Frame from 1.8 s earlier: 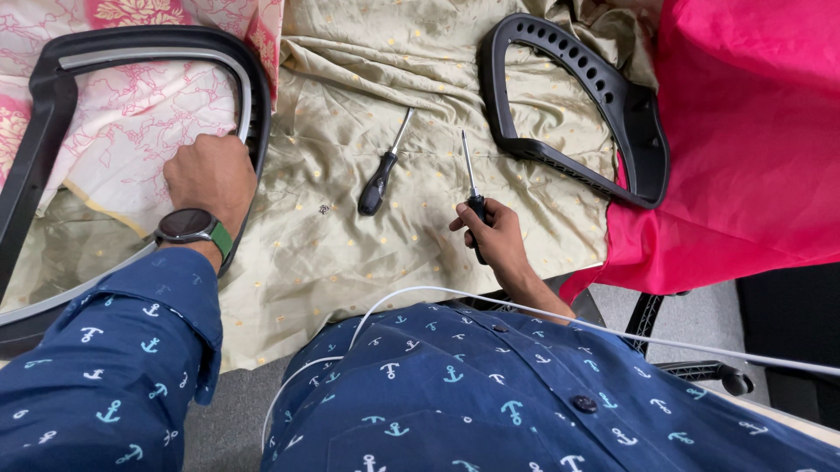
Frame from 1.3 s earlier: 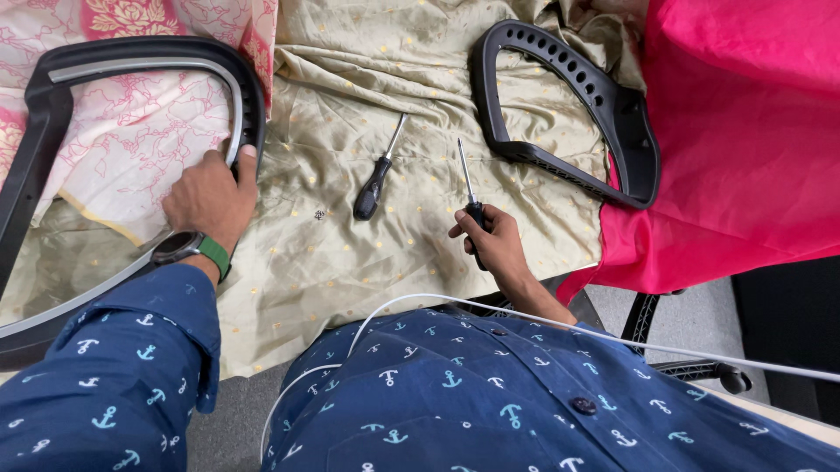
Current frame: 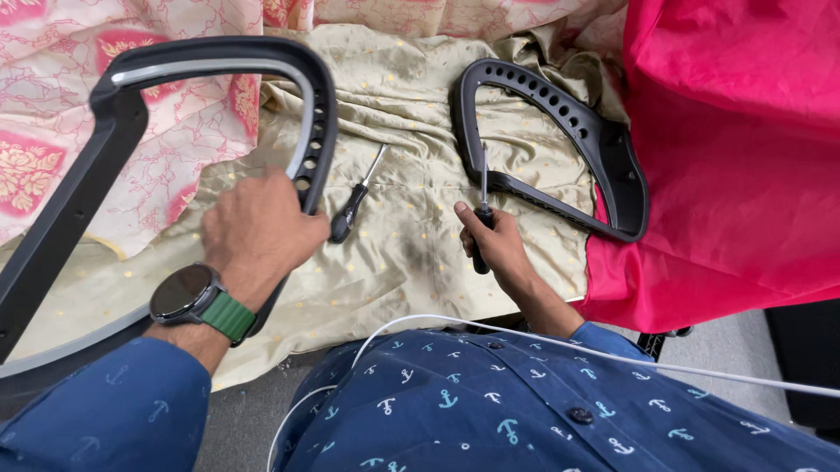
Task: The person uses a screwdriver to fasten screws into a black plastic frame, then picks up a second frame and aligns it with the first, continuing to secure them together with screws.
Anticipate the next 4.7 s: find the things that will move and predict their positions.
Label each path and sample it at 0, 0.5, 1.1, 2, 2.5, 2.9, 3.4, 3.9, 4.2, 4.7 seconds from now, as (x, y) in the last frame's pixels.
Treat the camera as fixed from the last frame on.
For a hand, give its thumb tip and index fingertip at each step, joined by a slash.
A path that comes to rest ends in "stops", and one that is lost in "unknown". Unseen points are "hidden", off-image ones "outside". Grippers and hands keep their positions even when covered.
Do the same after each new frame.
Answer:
black plastic armrest frame with silver trim: (316, 147) (533, 135) (511, 101) (383, 125) (379, 141) (370, 154) (369, 156) (379, 159) (374, 166) (369, 171)
black-handled screwdriver: (483, 210) (490, 252) (482, 268) (561, 237) (553, 239) (543, 251) (543, 244) (478, 223) (453, 227) (434, 222)
left hand: (316, 217)/(279, 202) (504, 212)/(464, 192) outside/(567, 6) (367, 101)/(425, 108) (406, 179)/(406, 180) (403, 206)/(399, 202) (401, 196)/(391, 199) (414, 205)/(405, 211) (406, 209)/(404, 215) (401, 210)/(402, 216)
right hand: (459, 206)/(466, 231) (470, 213)/(465, 218) (509, 198)/(466, 202) (534, 270)/(527, 255) (521, 269)/(521, 259) (503, 276)/(507, 265) (507, 254)/(519, 248) (458, 231)/(461, 232) (423, 241)/(444, 252) (408, 230)/(435, 242)

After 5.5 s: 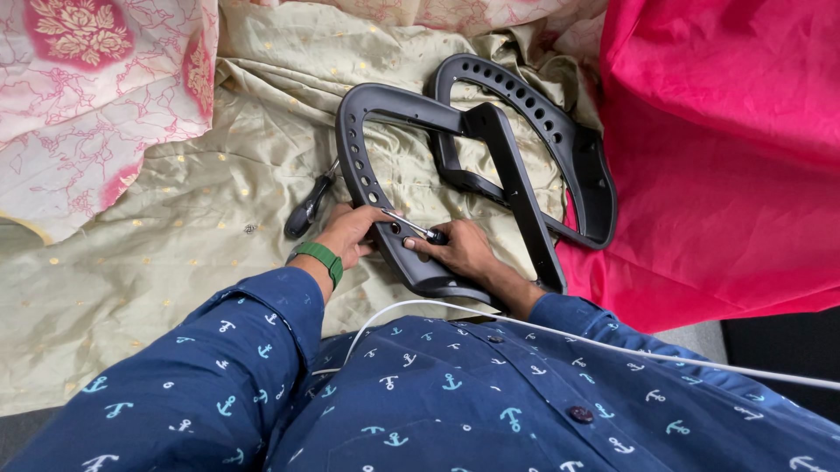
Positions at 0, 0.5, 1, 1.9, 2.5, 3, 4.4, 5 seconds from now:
black plastic armrest frame with silver trim: (362, 177) (360, 183) (366, 177) (371, 191) (373, 200) (355, 149) (533, 99) (567, 157)
black-handled screwdriver: (430, 235) (431, 228) (425, 225) (433, 232) (423, 226) (418, 189) (565, 93) (593, 153)
left hand: (394, 215)/(389, 212) (398, 223)/(391, 223) (394, 211)/(390, 214) (402, 220)/(396, 220) (404, 228)/(396, 225) (398, 184)/(397, 188) (469, 136)/(493, 170) (490, 223)/(470, 247)
right hand: (408, 247)/(429, 254) (410, 239)/(423, 251) (400, 232)/(420, 253) (411, 245)/(429, 258) (407, 247)/(416, 253) (405, 214)/(425, 204) (533, 101)/(498, 121) (610, 146)/(553, 142)

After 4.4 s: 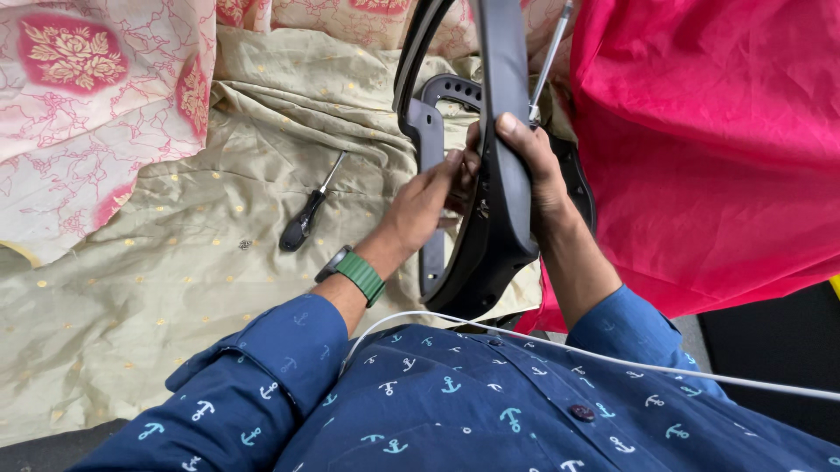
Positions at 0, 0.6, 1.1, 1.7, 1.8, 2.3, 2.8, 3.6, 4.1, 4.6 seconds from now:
black plastic armrest frame with silver trim: (505, 118) (541, 170) (523, 188) (511, 199) (508, 197) (506, 188) stops
black-handled screwdriver: (534, 111) (566, 164) (545, 195) (522, 229) (518, 226) (513, 218) stops
left hand: (448, 153)/(472, 184) (473, 235)/(455, 259) (468, 240)/(438, 253) (448, 248)/(418, 251) (445, 247)/(417, 249) (435, 242)/(421, 243) (456, 225)/(452, 223) (460, 221)/(451, 223) (462, 220)/(456, 222) (407, 251)/(408, 242)
right hand: (506, 121)/(475, 139) (581, 158)/(528, 156) (554, 186)/(506, 178) (512, 206)/(486, 221) (500, 208)/(485, 218) (479, 212)/(482, 217) (477, 211)/(482, 219) (471, 215)/(477, 224) (474, 209)/(480, 224) (475, 208)/(477, 220)

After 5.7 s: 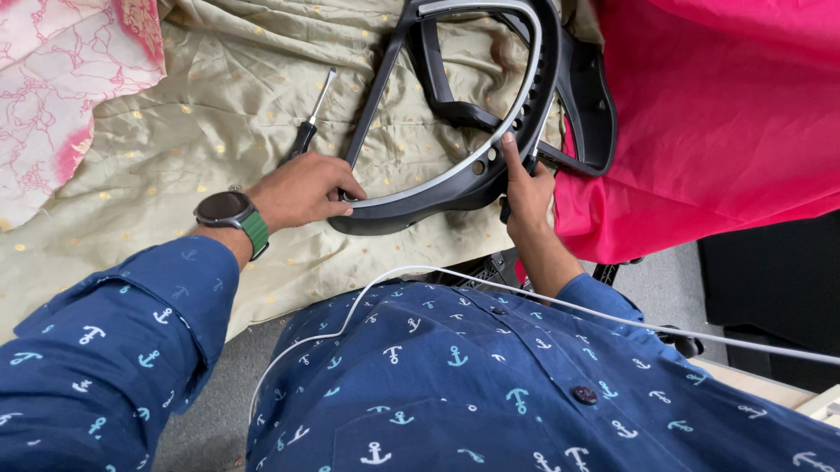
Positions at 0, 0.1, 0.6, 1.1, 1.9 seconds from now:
black-handled screwdriver: (530, 160) (535, 161) (465, 152) (432, 176) (436, 184)
left hand: (349, 212)/(359, 197) (352, 210)/(361, 198) (363, 204)/(369, 194) (376, 202)/(382, 194) (371, 204)/(374, 198)
right hand: (508, 138)/(505, 154) (512, 140)/(511, 160) (440, 160)/(445, 150) (413, 193)/(419, 186) (420, 195)/(421, 189)

